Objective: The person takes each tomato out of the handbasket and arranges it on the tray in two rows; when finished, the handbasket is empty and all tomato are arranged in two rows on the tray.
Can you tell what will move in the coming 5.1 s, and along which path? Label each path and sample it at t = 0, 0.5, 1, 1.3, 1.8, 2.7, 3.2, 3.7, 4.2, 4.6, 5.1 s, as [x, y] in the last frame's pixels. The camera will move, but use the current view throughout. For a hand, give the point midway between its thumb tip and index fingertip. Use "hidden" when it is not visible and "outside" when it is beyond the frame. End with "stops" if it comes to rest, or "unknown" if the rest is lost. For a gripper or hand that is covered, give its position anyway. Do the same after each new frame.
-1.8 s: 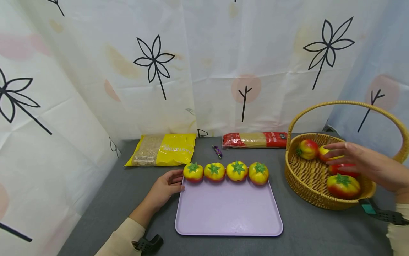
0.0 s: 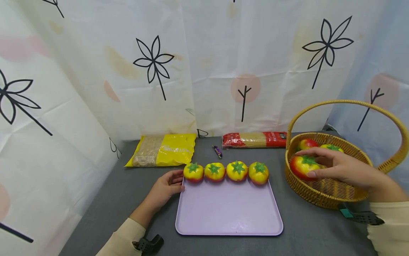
red and yellow tomato: [305, 167] [281, 164] [247, 183] [228, 194] [204, 196] [193, 193] [191, 193] stops
right hand: [304, 163] [281, 164] [245, 184] [226, 195] [199, 196] [188, 194] [189, 191] [194, 189] [215, 172] [229, 165] [254, 147]

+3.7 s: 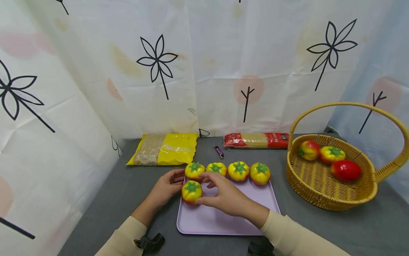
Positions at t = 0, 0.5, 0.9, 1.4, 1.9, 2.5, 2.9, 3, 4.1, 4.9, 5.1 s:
red and yellow tomato: [309, 150] [309, 150] [309, 150] [309, 150] [309, 150] [309, 150] [309, 150] [309, 150] [306, 161] [306, 146] [306, 144]
right hand: [196, 188] [217, 172] [231, 165] [257, 148] [291, 128] [313, 123] [312, 120] [312, 119] [299, 157] [303, 138] [304, 137]

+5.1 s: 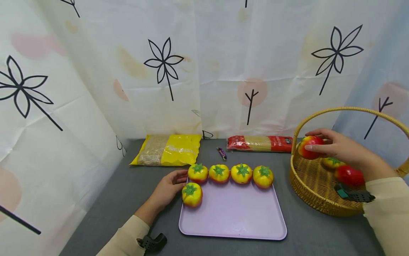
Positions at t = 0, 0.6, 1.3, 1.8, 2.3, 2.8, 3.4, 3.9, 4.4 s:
red and yellow tomato: [311, 147] [293, 154] [259, 224] [231, 215] [224, 217] [222, 200] [217, 194] [214, 192] [214, 191]
right hand: [308, 140] [293, 152] [263, 179] [237, 216] [216, 218] [215, 202] [212, 197] [213, 192] [218, 180]

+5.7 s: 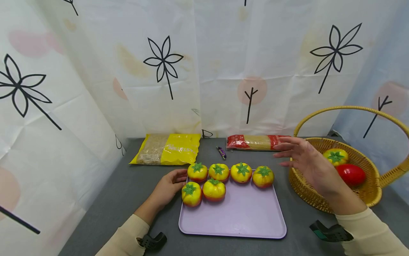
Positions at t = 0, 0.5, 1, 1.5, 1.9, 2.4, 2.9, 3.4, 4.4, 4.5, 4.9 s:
red and yellow tomato: [350, 174] [350, 174] [350, 174] [350, 174] [350, 174] [342, 171] [341, 169] [335, 173] [325, 157] [323, 156] [313, 154]
right hand: [289, 141] [327, 134] [346, 134] [347, 140] [336, 147] [329, 162] [336, 163] [328, 158] [323, 154] [321, 153] [310, 151]

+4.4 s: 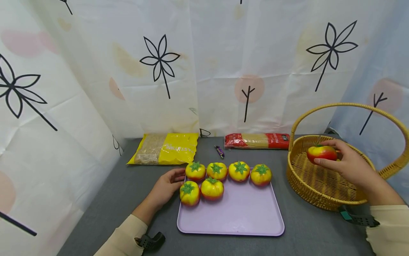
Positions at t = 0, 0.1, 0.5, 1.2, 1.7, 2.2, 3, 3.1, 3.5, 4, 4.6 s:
red and yellow tomato: [322, 154] [320, 154] [310, 151] [284, 159] [263, 172] [248, 183] [237, 191] stops
right hand: [320, 151] [318, 150] [308, 149] [282, 160] [261, 174] [245, 186] [236, 193] [236, 193] [237, 191] [244, 180] [269, 157]

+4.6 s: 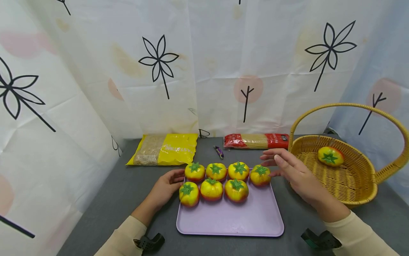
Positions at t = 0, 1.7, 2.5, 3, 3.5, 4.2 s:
red and yellow tomato: [330, 156] [330, 156] [319, 160] [317, 149] [307, 158] [308, 151]
right hand: [269, 157] [330, 122] [314, 154] [313, 145] [307, 156] [303, 151]

